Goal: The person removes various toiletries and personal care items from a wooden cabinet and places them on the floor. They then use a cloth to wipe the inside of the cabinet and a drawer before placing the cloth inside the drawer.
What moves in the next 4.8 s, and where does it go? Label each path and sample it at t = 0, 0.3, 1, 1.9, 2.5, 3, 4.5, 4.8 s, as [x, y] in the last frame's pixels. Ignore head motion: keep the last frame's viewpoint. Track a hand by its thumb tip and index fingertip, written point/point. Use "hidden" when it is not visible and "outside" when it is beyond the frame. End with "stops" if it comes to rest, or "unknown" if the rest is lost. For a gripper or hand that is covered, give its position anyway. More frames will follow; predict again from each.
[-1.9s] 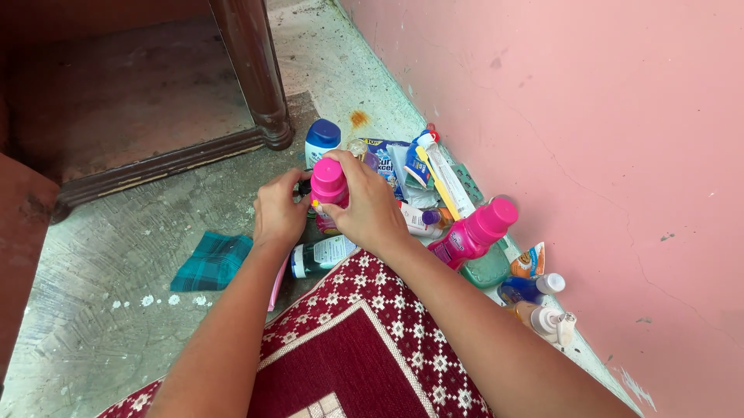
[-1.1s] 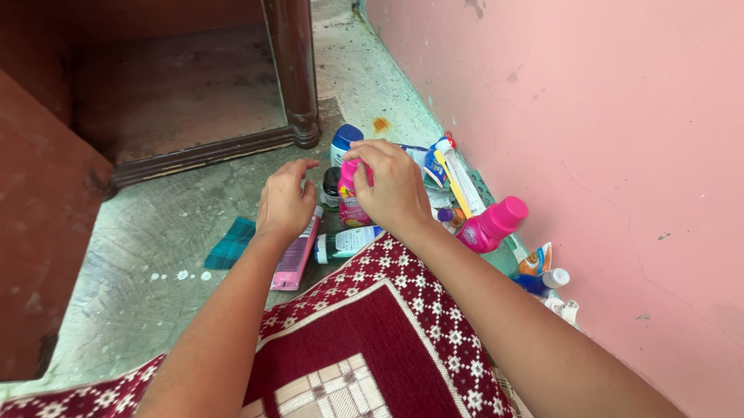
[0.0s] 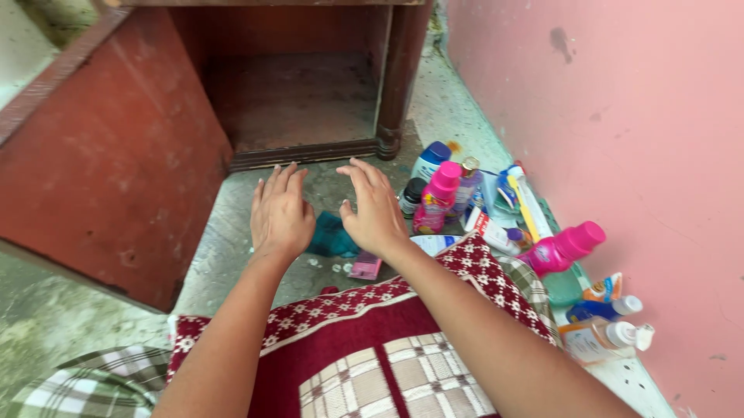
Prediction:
teal plaid cloth: [330, 238] [330, 238] [330, 238] [330, 238] [330, 238] [330, 238] [337, 233] [335, 209]
shiny pink tube: [367, 264] [367, 264] [367, 264] [367, 264] [367, 264] [367, 264] [365, 243] [361, 245]
left hand: [301, 202]/[301, 170] [294, 199]/[278, 156] [315, 186]/[294, 130] [328, 127]/[323, 72] [411, 150]/[423, 118] [338, 224]/[348, 205] [313, 235]/[313, 227] [307, 216]/[305, 207]
right hand: [346, 203]/[342, 169] [334, 200]/[332, 158] [374, 179]/[371, 125] [369, 130]/[371, 72] [508, 143]/[492, 131] [407, 168]/[396, 167] [378, 223]/[368, 204] [377, 223]/[369, 203]

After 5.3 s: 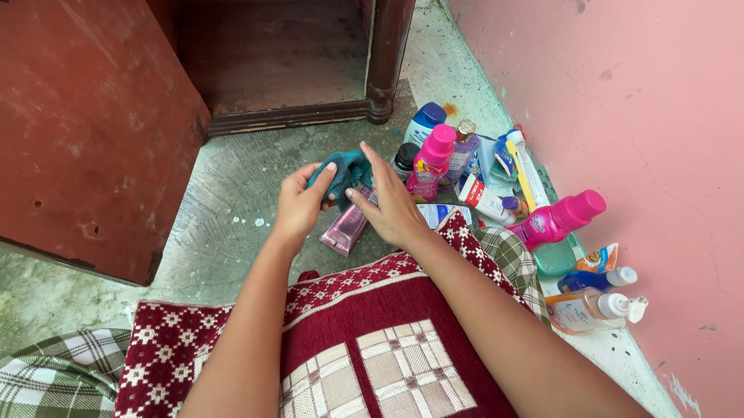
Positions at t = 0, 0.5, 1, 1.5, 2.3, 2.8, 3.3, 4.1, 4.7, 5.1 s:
teal plaid cloth: [345, 172] [320, 157] [321, 182] [333, 177] [315, 63] outside outside outside outside outside
left hand: [332, 167]/[340, 173] [323, 169]/[319, 156] [305, 162]/[307, 155] [308, 161]/[315, 164] [279, 60]/[267, 49] outside outside outside outside outside
right hand: [352, 192]/[365, 144] [331, 155]/[336, 155] [334, 174]/[332, 163] [371, 156]/[375, 147] [330, 74]/[338, 79] outside outside outside outside outside

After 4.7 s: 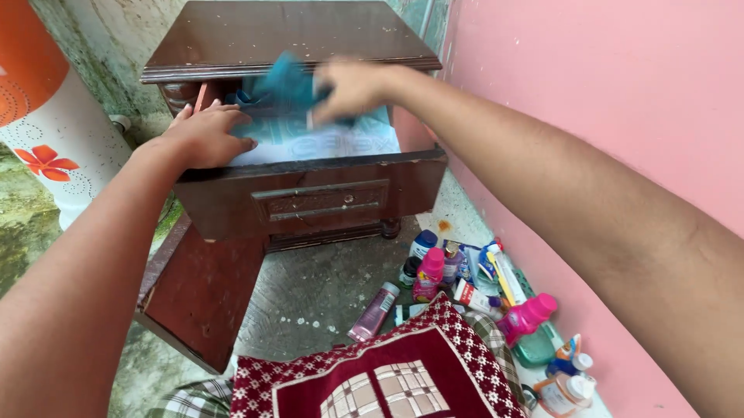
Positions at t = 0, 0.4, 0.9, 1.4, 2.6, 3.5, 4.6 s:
teal plaid cloth: [282, 99] [297, 161] [295, 158] [316, 158] [308, 141] [282, 157] [304, 137]
left hand: [251, 145]/[247, 119] [280, 142]/[294, 117] [338, 161]/[344, 136] [367, 175]/[370, 149] [345, 143]/[347, 129] [315, 163]/[318, 137] [358, 163]/[359, 135]
right hand: [316, 126]/[324, 96] [325, 174]/[303, 155] [364, 137]/[358, 101] [381, 165]/[375, 144] [402, 164]/[388, 147] [390, 172]/[409, 141] [384, 171]/[380, 142]

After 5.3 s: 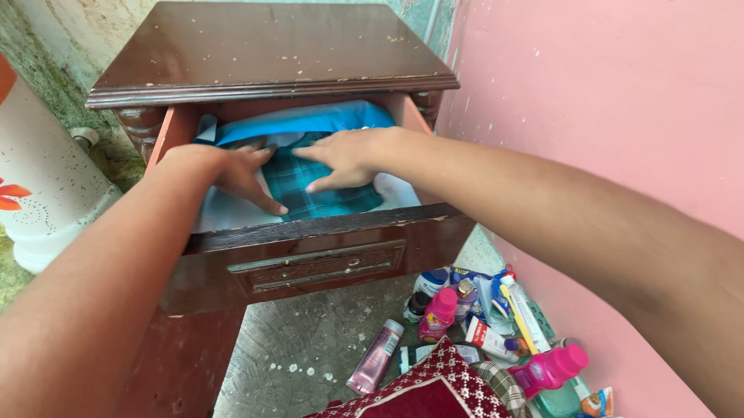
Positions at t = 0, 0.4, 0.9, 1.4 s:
teal plaid cloth: [322, 180] [331, 169] [340, 174] [376, 182]
left hand: [277, 219]/[266, 149] [269, 239]/[256, 148] [268, 235]/[263, 151] [265, 239]/[283, 157]
right hand: [310, 194]/[294, 150] [299, 175]/[298, 140] [338, 164]/[308, 160] [370, 184]/[341, 168]

